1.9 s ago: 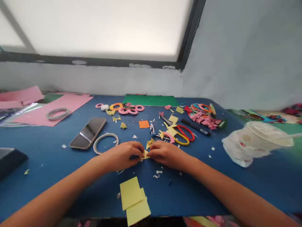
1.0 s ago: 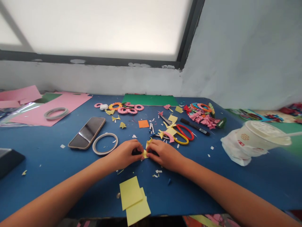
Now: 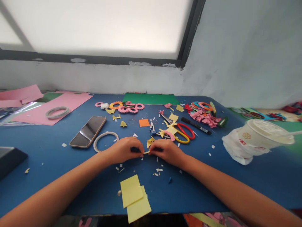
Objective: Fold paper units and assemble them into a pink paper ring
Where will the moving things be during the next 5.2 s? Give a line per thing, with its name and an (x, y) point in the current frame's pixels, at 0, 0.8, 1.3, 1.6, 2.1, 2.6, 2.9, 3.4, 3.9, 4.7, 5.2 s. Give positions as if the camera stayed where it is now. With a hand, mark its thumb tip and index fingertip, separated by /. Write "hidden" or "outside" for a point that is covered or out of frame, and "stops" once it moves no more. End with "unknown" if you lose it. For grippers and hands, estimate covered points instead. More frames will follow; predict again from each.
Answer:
small folded yellow paper unit: (146, 153) (147, 157) (147, 157) (147, 157) (147, 158) (148, 157) (148, 156) (148, 148) (149, 154) (154, 151) (152, 145)
left hand: (144, 155)/(144, 155) (144, 157)/(145, 154) (142, 157)/(144, 157) (143, 156)/(143, 157) (138, 160)/(143, 161) (140, 161)/(141, 164) (144, 157)/(145, 158) (150, 149)/(149, 150) (150, 158)/(150, 158) (156, 152)/(153, 151) (153, 147)/(153, 147)
right hand: (150, 152)/(149, 154) (151, 156)/(149, 153) (152, 156)/(148, 153) (152, 155)/(149, 156) (154, 158)/(150, 158) (155, 158)/(152, 158) (151, 156)/(150, 156) (148, 150)/(150, 151) (151, 162)/(153, 159) (156, 159)/(161, 153) (152, 148)/(152, 152)

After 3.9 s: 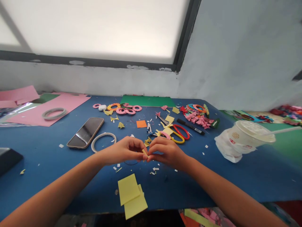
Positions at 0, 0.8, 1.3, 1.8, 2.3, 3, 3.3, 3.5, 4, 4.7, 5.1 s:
small folded yellow paper unit: (145, 153) (151, 150) (149, 145) (153, 134) (158, 136) (161, 133) hidden hidden hidden hidden hidden
yellow paper square: (128, 189) (128, 189) (128, 189) (128, 189) (128, 189) (132, 187) (133, 195) (136, 184) (141, 162) (141, 154) (142, 155)
yellow paper square: (135, 204) (135, 204) (135, 204) (135, 204) (135, 204) (135, 204) (134, 206) (131, 189) (130, 167) (124, 163) (124, 163)
left hand: (147, 157)/(147, 157) (152, 151)/(149, 150) (149, 146)/(150, 146) (146, 143)/(147, 139) (146, 149)/(148, 149) (126, 209)/(142, 179) (126, 211)/(137, 187) (131, 190)/(135, 175) (137, 169)/(142, 150) (138, 152)/(140, 153) (133, 153)/(141, 157)
right hand: (148, 160)/(150, 158) (152, 157)/(157, 152) (148, 147)/(149, 152) (155, 135)/(158, 140) (155, 137)/(154, 135) (162, 129)/(160, 127) (160, 132)/(159, 127) (161, 133)/(158, 132) (142, 160)/(139, 148) (147, 153)/(144, 153) (148, 153)/(144, 156)

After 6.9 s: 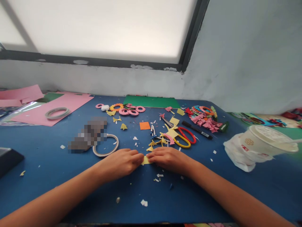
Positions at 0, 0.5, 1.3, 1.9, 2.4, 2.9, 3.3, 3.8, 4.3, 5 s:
yellow paper square: (145, 160) (147, 160) (147, 160) (147, 156) (149, 150) (149, 165) stops
left hand: (139, 163)/(141, 164) (138, 164)/(141, 166) (134, 167)/(140, 165) (139, 158)/(142, 161) (151, 156)/(143, 157) (145, 158)/(141, 162) (145, 160)/(143, 162) (144, 165)/(145, 169) (144, 166)/(144, 170) (141, 187)/(150, 170)
right hand: (154, 161)/(149, 164) (155, 160)/(150, 164) (163, 158)/(155, 161) (151, 161)/(151, 157) (151, 148)/(151, 145) (152, 156)/(148, 153) (152, 162)/(145, 157) (155, 166)/(150, 168) (156, 167)/(151, 171) (157, 170)/(158, 174)

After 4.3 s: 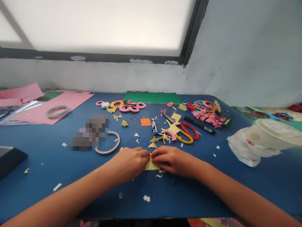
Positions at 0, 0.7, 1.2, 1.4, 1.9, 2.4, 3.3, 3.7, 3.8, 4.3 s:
yellow paper square: (152, 163) (153, 162) (150, 162) (151, 160) (152, 159) (153, 159) (156, 147) (158, 149) stops
left hand: (145, 162)/(145, 166) (142, 183)/(151, 166) (147, 172)/(147, 167) (148, 164)/(148, 167) (150, 157)/(151, 157) (155, 151)/(153, 152) (154, 142)/(156, 144) (156, 145)/(159, 145) (155, 145)/(158, 145) (157, 150)/(158, 152)
right hand: (157, 163)/(153, 167) (159, 166)/(160, 170) (155, 171)/(157, 168) (155, 165)/(156, 166) (157, 155)/(154, 157) (157, 152)/(154, 154) (158, 149)/(154, 149) (159, 146)/(157, 148) (159, 148)/(157, 151) (158, 150)/(157, 157)

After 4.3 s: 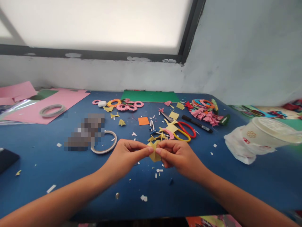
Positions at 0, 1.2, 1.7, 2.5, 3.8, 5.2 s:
yellow paper square: (154, 151) (156, 153) (157, 156) (159, 160) (160, 160) (156, 159)
left hand: (154, 150)/(155, 152) (156, 152)/(154, 156) (154, 151)/(155, 154) (157, 155)/(159, 159) (156, 155)/(158, 158) (155, 154)/(157, 160)
right hand: (155, 150)/(154, 157) (157, 151)/(156, 155) (160, 147)/(160, 154) (160, 154)/(158, 160) (163, 150)/(162, 156) (159, 153)/(157, 157)

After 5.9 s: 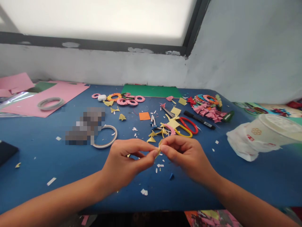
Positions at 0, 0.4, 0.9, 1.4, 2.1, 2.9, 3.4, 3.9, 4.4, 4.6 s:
yellow paper square: (159, 151) (152, 146) (147, 155) (147, 154) (146, 153) (149, 154) (149, 151) stops
left hand: (157, 152)/(160, 157) (154, 141)/(153, 144) (151, 144)/(148, 150) (148, 150)/(150, 149) (148, 145)/(148, 144) (148, 163)/(147, 156) (147, 154)/(146, 153) (148, 154)/(148, 156) unknown
right hand: (160, 147)/(158, 151) (166, 138)/(164, 144) (163, 129)/(164, 134) (161, 132)/(159, 131) (151, 148)/(155, 153) (153, 162)/(151, 154) (153, 153)/(154, 154) stops

